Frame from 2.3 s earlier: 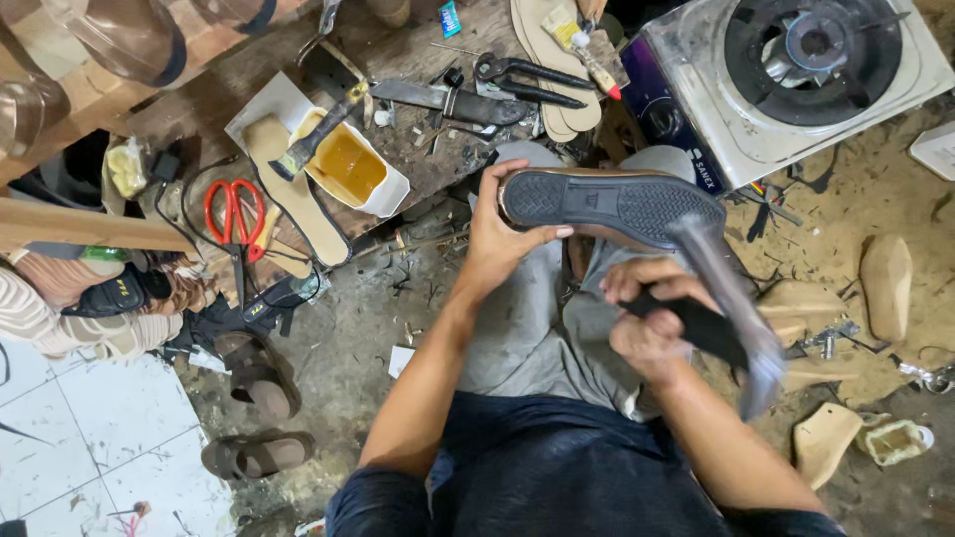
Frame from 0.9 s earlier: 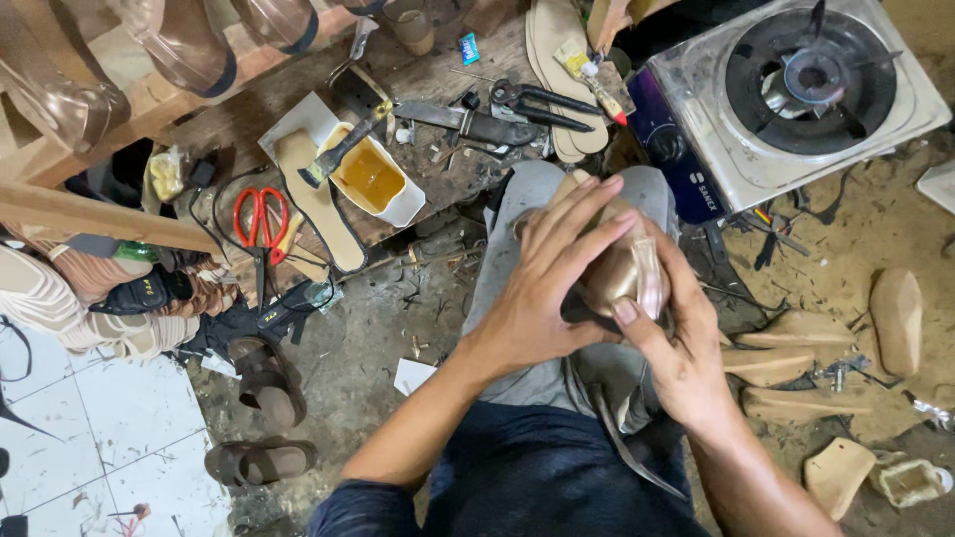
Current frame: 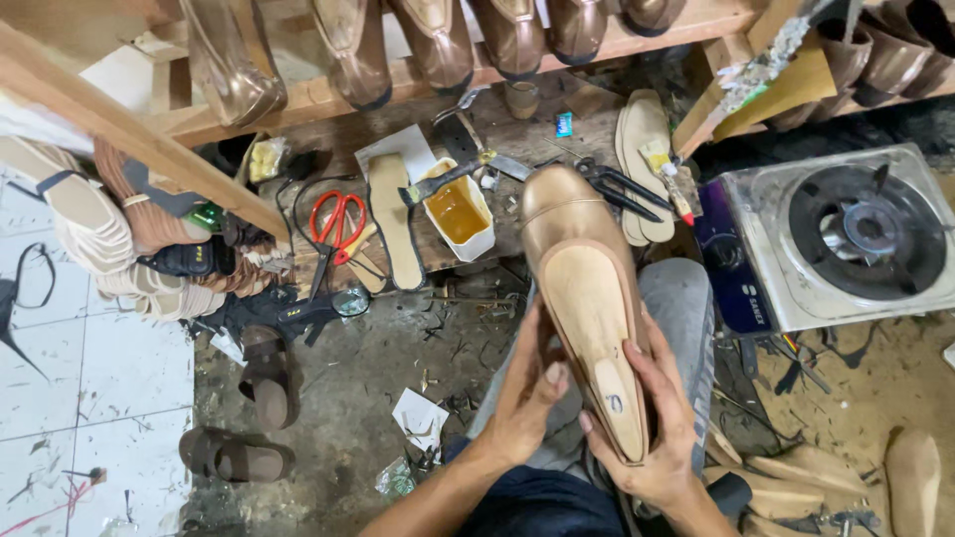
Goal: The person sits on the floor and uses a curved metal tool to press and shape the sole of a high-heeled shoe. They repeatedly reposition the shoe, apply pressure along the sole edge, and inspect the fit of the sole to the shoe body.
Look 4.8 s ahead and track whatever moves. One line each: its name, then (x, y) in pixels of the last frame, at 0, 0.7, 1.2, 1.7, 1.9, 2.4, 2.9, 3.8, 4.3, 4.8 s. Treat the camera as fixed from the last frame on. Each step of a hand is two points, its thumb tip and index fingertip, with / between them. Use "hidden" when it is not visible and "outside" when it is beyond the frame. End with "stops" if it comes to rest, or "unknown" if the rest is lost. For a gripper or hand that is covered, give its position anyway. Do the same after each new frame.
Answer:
bronze shoe on last with black sole: (585, 306) (577, 342) (706, 308) (523, 264) (283, 157) (276, 41) (302, 63) stops
bronze shoe on wooden last: (231, 60) (238, 55) (544, 358) (626, 403) (600, 399) (600, 400) (602, 394) (653, 353) (621, 365) (605, 370)
left hand: (551, 350)/(534, 285) outside/(214, 0) (548, 387)/(538, 303) (549, 356)/(530, 313) (312, 235)/(294, 194) outside (648, 424)/(649, 341) (668, 334)/(666, 293) (620, 299)/(626, 281) (603, 296)/(618, 288)
right hand: (588, 415)/(634, 346) (597, 437)/(624, 367) (687, 424)/(747, 371) (562, 431)/(581, 354) (635, 403)/(645, 366) (674, 404)/(680, 375) (734, 387)/(742, 371) (694, 373)/(688, 347) unknown

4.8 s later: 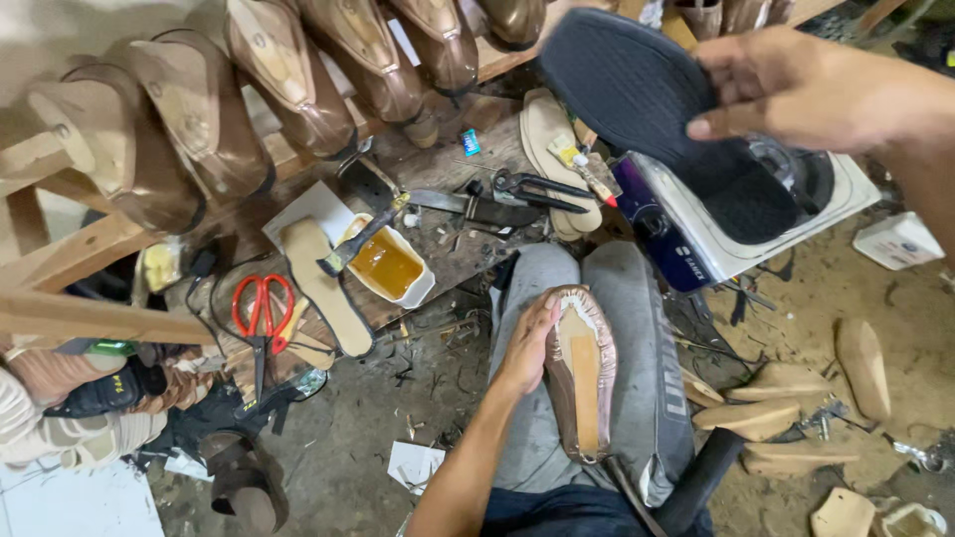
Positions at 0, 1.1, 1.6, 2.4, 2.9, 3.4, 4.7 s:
bronze shoe on wooden last: (580, 373) (572, 371) (583, 365) (602, 276) (624, 264) (630, 259) (638, 253)
black rubber sole: (664, 127) (808, 102) (826, 183) (702, 286) (670, 306) (685, 304) (694, 304)
left hand: (557, 301)/(568, 286) (532, 298)/(550, 296) (572, 318)/(571, 297) (601, 267)/(584, 207) (620, 264)/(613, 207) (623, 256)/(613, 215) (632, 254)/(627, 215)
right hand: (706, 127)/(670, 90) (764, 88)/(804, 54) (782, 191)/(844, 137) (713, 317)/(720, 286) (682, 331)/(689, 317) (696, 335)/(706, 316) (707, 331)/(715, 312)

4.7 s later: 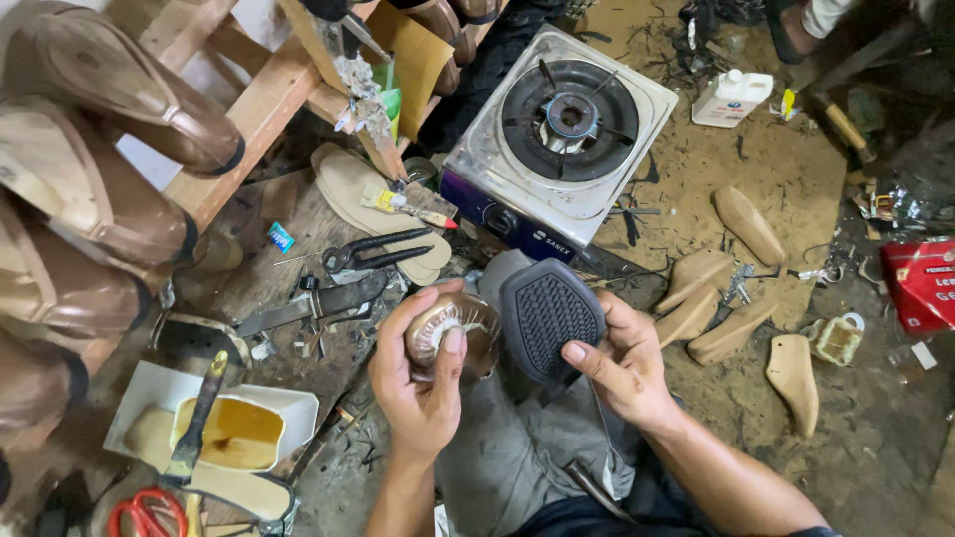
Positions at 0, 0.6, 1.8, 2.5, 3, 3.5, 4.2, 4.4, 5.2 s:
bronze shoe on wooden last: (454, 337) (444, 375) (446, 370) (452, 383) (437, 392) (389, 389) (390, 374) (404, 376) (517, 387)
black rubber sole: (549, 325) (517, 351) (480, 375) (473, 402) (458, 412) (409, 405) (401, 386) (419, 390) (542, 410)
left hand: (455, 330)/(430, 292) (429, 382)/(432, 310) (456, 355)/(434, 305) (449, 400)/(434, 348) (418, 388)/(417, 351) (326, 376)/(331, 343) (400, 383)/(333, 338) (403, 385)/(347, 358) (559, 472)/(502, 425)
right hand: (571, 348)/(570, 323) (542, 357)/(534, 336) (500, 357)/(502, 345) (488, 379)/(494, 372) (470, 391)/(476, 383) (431, 389)/(461, 395) (422, 367)/(440, 370) (461, 395)/(482, 387) (551, 388)/(551, 352)

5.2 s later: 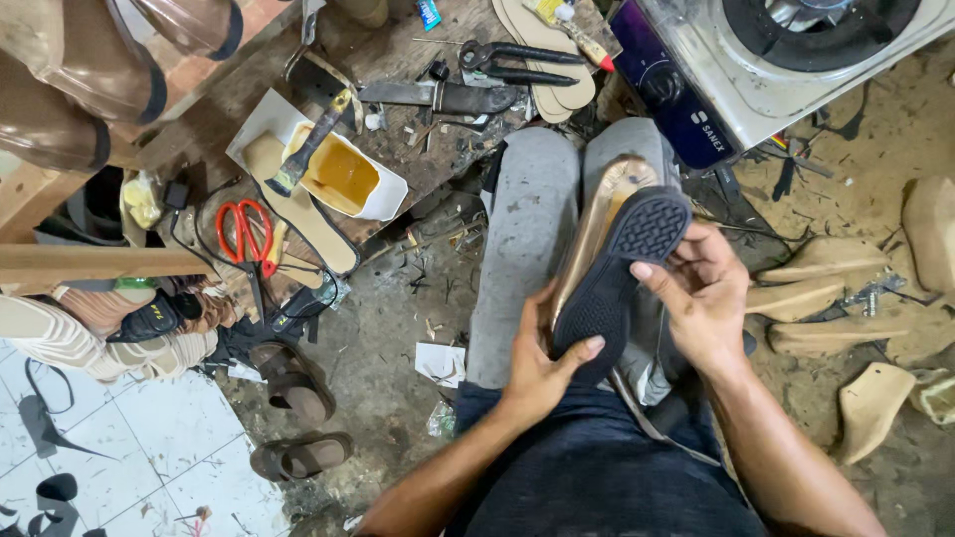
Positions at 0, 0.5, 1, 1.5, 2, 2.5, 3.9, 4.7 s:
bronze shoe on wooden last: (600, 254) (585, 284) (584, 284) (586, 276) (586, 265) (574, 311) (540, 223) (561, 212)
black rubber sole: (615, 283) (587, 315) (584, 308) (585, 298) (585, 287) (576, 344) (539, 262) (555, 244)
left hand: (604, 343)/(566, 283) (571, 300)/(557, 268) (569, 280)/(556, 254) (572, 272)/(558, 250) (577, 268)/(546, 210) (608, 312)/(594, 243) (541, 275)/(523, 208) (547, 252)/(511, 206)
right hand: (637, 265)/(656, 232) (601, 311)/(630, 262) (600, 300)/(617, 265) (605, 301)/(626, 271) (602, 286)/(641, 162) (587, 348)/(643, 220) (554, 263)/(567, 234) (575, 249)/(588, 231)

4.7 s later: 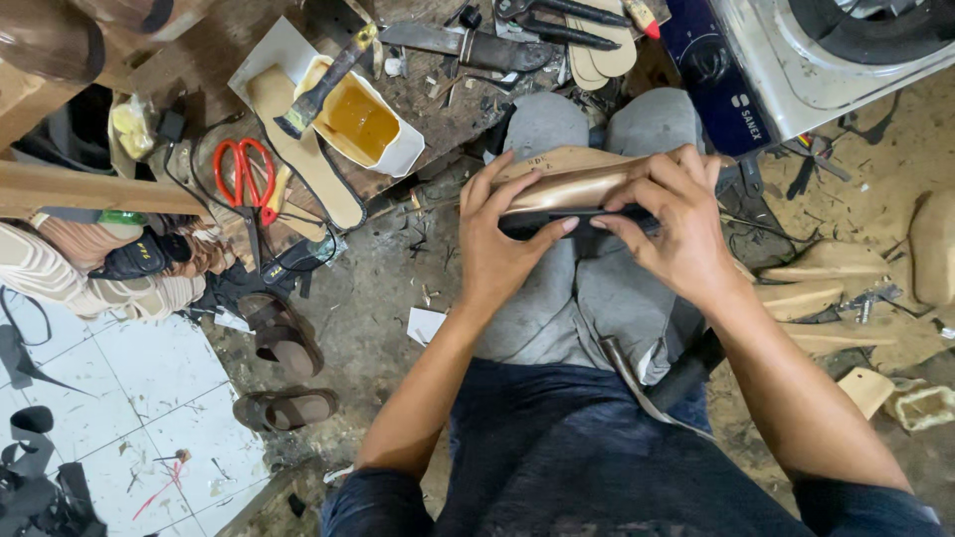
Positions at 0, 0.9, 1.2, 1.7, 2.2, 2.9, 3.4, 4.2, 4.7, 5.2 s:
bronze shoe on wooden last: (589, 186) (597, 187) (588, 189) (587, 195) (591, 201) (596, 204) (651, 161) (621, 208) (603, 201) (593, 199)
black rubber sole: (579, 219) (595, 221) (607, 214) (593, 222) (599, 225) (605, 228) (644, 179) (605, 250) (589, 244) (581, 236)
left hand: (569, 227)/(537, 175) (571, 222)/(551, 175) (619, 219)/(611, 164) (653, 224)/(653, 162) (647, 226)/(650, 170) (663, 239)/(666, 177) (643, 197)/(625, 109) (640, 261)/(631, 213) (590, 257)/(580, 207) (577, 241)/(564, 206)
right hand: (599, 227)/(616, 209) (637, 226)/(651, 195) (642, 225)/(656, 199) (677, 213)/(691, 195) (660, 219)/(671, 171) (690, 210)/(688, 183) (661, 205)/(777, 92) (644, 250)/(662, 231) (610, 248)/(640, 223) (590, 229)/(632, 201)

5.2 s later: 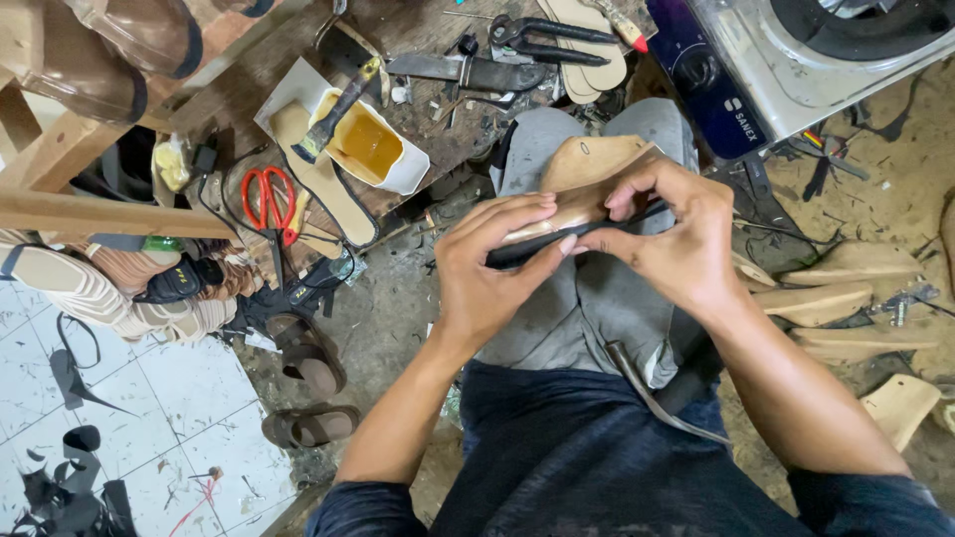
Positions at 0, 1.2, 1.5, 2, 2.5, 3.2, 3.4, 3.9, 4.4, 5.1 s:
black rubber sole: (570, 237) (589, 219) (592, 217) (587, 218) (587, 221) (581, 225) stops
left hand: (565, 241)/(549, 208) (586, 230)/(568, 219) (588, 229)/(570, 217) (584, 228)/(568, 216) (594, 228)/(572, 217) (590, 228)/(572, 220) (595, 224)/(575, 217) (568, 244)/(556, 224) (574, 236)/(555, 231) (579, 243)/(564, 227)
right hand: (581, 231)/(618, 202) (646, 228)/(657, 185) (644, 224)/(658, 183) (633, 225)/(638, 176) (629, 231)/(638, 201) (613, 225)/(622, 203) (613, 218)/(627, 199) (618, 223)/(608, 209) (593, 223)/(610, 209) (590, 229)/(596, 204)

